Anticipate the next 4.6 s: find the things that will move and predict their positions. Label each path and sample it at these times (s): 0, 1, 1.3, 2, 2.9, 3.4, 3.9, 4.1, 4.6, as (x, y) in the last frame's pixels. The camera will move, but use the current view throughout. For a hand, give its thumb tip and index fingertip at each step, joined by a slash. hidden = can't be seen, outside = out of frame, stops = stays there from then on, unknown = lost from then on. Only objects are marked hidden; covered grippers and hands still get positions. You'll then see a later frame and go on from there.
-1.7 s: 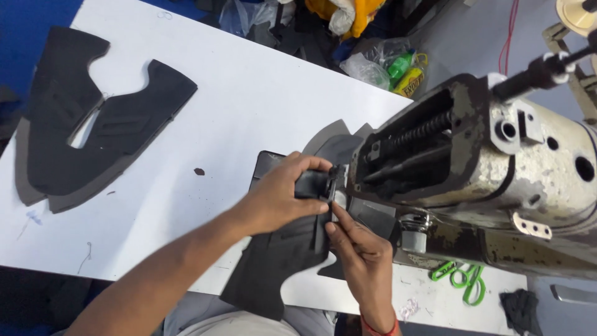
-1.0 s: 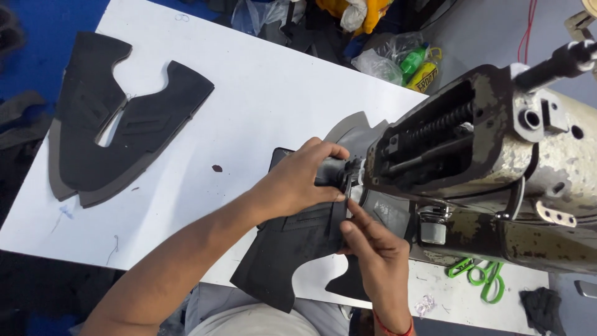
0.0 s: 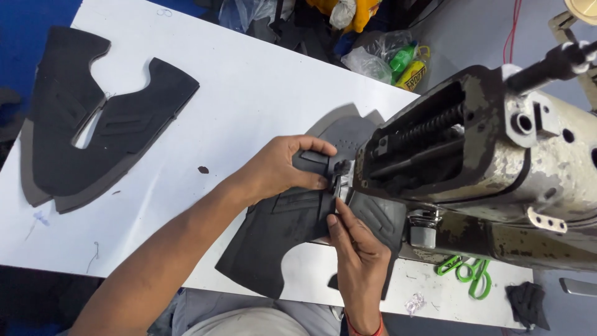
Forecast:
black and grey shoe upper: (322, 194) (295, 189) (301, 188) (314, 232) (318, 221) (326, 208) (322, 204) (320, 203) (308, 192)
left hand: (323, 186)/(332, 158) (280, 240)/(282, 216) (300, 221)/(307, 212) (333, 209)/(318, 199) (327, 211)/(326, 174) (330, 204)/(324, 168) (311, 208)/(308, 210) (314, 203)/(314, 204) (321, 202)/(308, 201)
right hand: (334, 222)/(340, 203) (374, 237)/(393, 209) (367, 245)/(383, 216) (353, 249)/(376, 211) (349, 204)/(353, 191) (320, 242)/(354, 201) (310, 242)/(348, 202) (314, 234)/(350, 197) (344, 211)/(354, 193)

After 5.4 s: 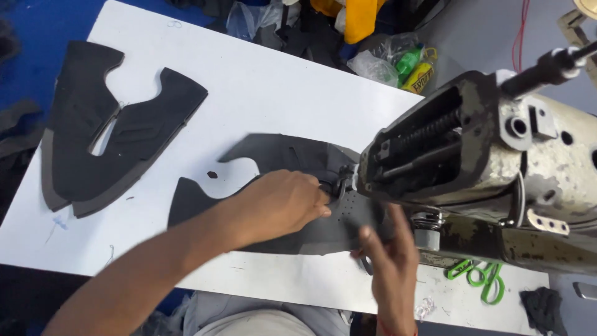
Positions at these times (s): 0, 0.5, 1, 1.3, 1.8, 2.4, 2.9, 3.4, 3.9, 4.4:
black and grey shoe upper: (289, 182) (299, 196) (323, 196) (330, 193) (333, 183) (332, 159) (333, 160) (337, 153) (322, 172) (322, 188)
left hand: (330, 214)/(311, 212) (334, 201)/(315, 203) (338, 207)/(330, 206) (338, 216)/(337, 189) (330, 224)/(336, 183) (333, 194)/(340, 160) (334, 193)/(339, 171) (338, 179)/(337, 160) outside outside
right hand: (365, 227)/(390, 209) (355, 223)/(372, 197) (343, 259)/(362, 219) (355, 262)/(373, 229) (367, 239)/(382, 210) (370, 218)/(390, 196) (371, 213)/(383, 206) (359, 192)/(364, 183) (351, 208)/(356, 201) (346, 216)/(349, 203)

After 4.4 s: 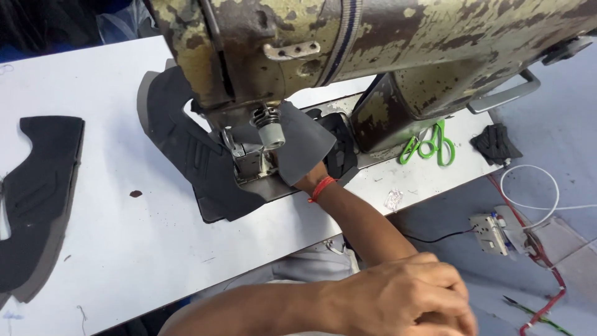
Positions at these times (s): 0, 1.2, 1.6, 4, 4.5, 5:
black and grey shoe upper: (215, 140) (213, 136) (206, 104) stops
black and grey shoe upper: (23, 205) (23, 205) (23, 205) outside (211, 228) (259, 165)
black U-shaped trim piece: hidden hidden (328, 184) (186, 280) (295, 210) (333, 158)
left hand: outside/(467, 326) (303, 224)/(301, 189) (242, 244)/(242, 239) outside (170, 276)/(165, 238) (212, 168)/(219, 162)
right hand: (279, 156)/(276, 144) (279, 156)/(277, 149) (330, 153)/(332, 141) (214, 277)/(181, 286) (289, 251)/(290, 227) (306, 149)/(313, 147)

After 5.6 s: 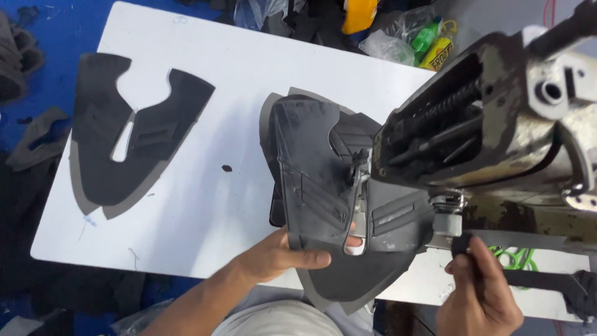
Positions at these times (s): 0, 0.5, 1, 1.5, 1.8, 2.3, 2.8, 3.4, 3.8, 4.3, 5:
black and grey shoe upper: (350, 135) (350, 135) (350, 135) (350, 135) (350, 135) (350, 135) (350, 135) (350, 135) (350, 135) (350, 135) (312, 76)
black U-shaped trim piece: (485, 266) (358, 239) (355, 242) (358, 242) (357, 240) (353, 239) (355, 224) (356, 215) (356, 212) (356, 213) (363, 222)
left hand: (329, 264)/(350, 231) (322, 242)/(330, 233) (335, 255)/(336, 239) (337, 254)/(335, 239) (337, 251)/(335, 239) (336, 247)/(336, 234) (332, 251)/(338, 235) (332, 246)/(340, 229) (339, 244)/(347, 225) (344, 239)/(350, 223) (348, 240)/(348, 225)
right hand: (463, 256)/(480, 240) (351, 271)/(346, 237) (373, 267)/(377, 234) (372, 261)/(386, 254) (371, 259)/(385, 250) (364, 256)/(365, 244) (344, 229)/(347, 209) (344, 225)/(346, 204) (349, 219)/(351, 198) (358, 211)/(373, 210) (313, 71)/(335, 51)

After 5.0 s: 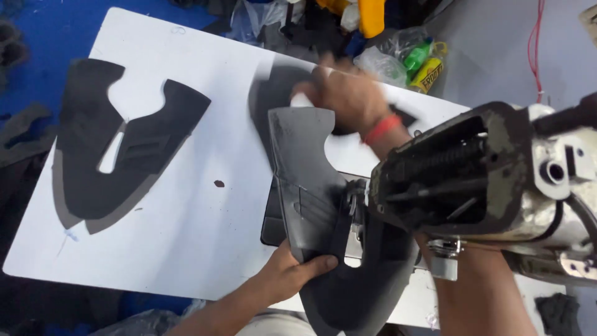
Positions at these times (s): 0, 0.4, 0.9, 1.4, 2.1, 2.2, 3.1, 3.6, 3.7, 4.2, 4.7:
black and grey shoe upper: (340, 231) (337, 232) (334, 227) (340, 204) (346, 194) (349, 192) (347, 201) (345, 209) (344, 208) (352, 218) (341, 224)
black U-shaped trim piece: (349, 245) (343, 243) (343, 242) (353, 218) (355, 206) (356, 205) (357, 198) (354, 208) (351, 208) (357, 208) (347, 218)
left hand: (333, 263)/(334, 246) (329, 257)/(336, 246) (332, 256)/(335, 239) (344, 227)/(351, 217) (342, 216)/(326, 183) (341, 210)/(329, 167) (350, 190)/(364, 178) (342, 241)/(341, 225) (343, 234)/(345, 228) (340, 217)/(335, 204) (348, 195)/(348, 170)
right hand: (304, 88)/(327, 69) (394, 175)/(403, 155) (368, 240)/(345, 218) (369, 235)/(358, 212) (361, 229)/(367, 215) (363, 228)/(368, 215) (366, 227)/(388, 201) (360, 234)/(356, 212) (359, 233)/(355, 211) (361, 228)/(356, 210) (353, 240)/(354, 218)

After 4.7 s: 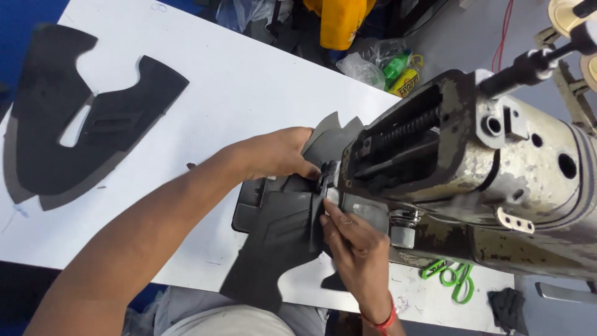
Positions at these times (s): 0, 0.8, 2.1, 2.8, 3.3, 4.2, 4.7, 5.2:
black and grey shoe upper: (312, 205) (303, 207) (316, 181) (298, 198) (296, 228) (301, 221) (308, 212) (306, 204)
black U-shaped trim piece: (319, 201) (314, 193) (329, 164) (299, 182) (299, 224) (315, 197) (314, 191) (316, 181)
left hand: (322, 178)/(325, 156) (315, 203)/(311, 155) (311, 157)/(310, 135) (298, 194)/(301, 169) (319, 198)/(307, 196) (318, 209)/(311, 169) (298, 218)/(296, 219) (300, 207)/(297, 203)
right hand: (323, 221)/(326, 200) (320, 225)/(324, 202) (321, 225)/(327, 209) (376, 235)/(391, 214) (327, 235)/(352, 204) (338, 206)/(340, 196) (299, 261)/(335, 218) (302, 239)/(335, 204)

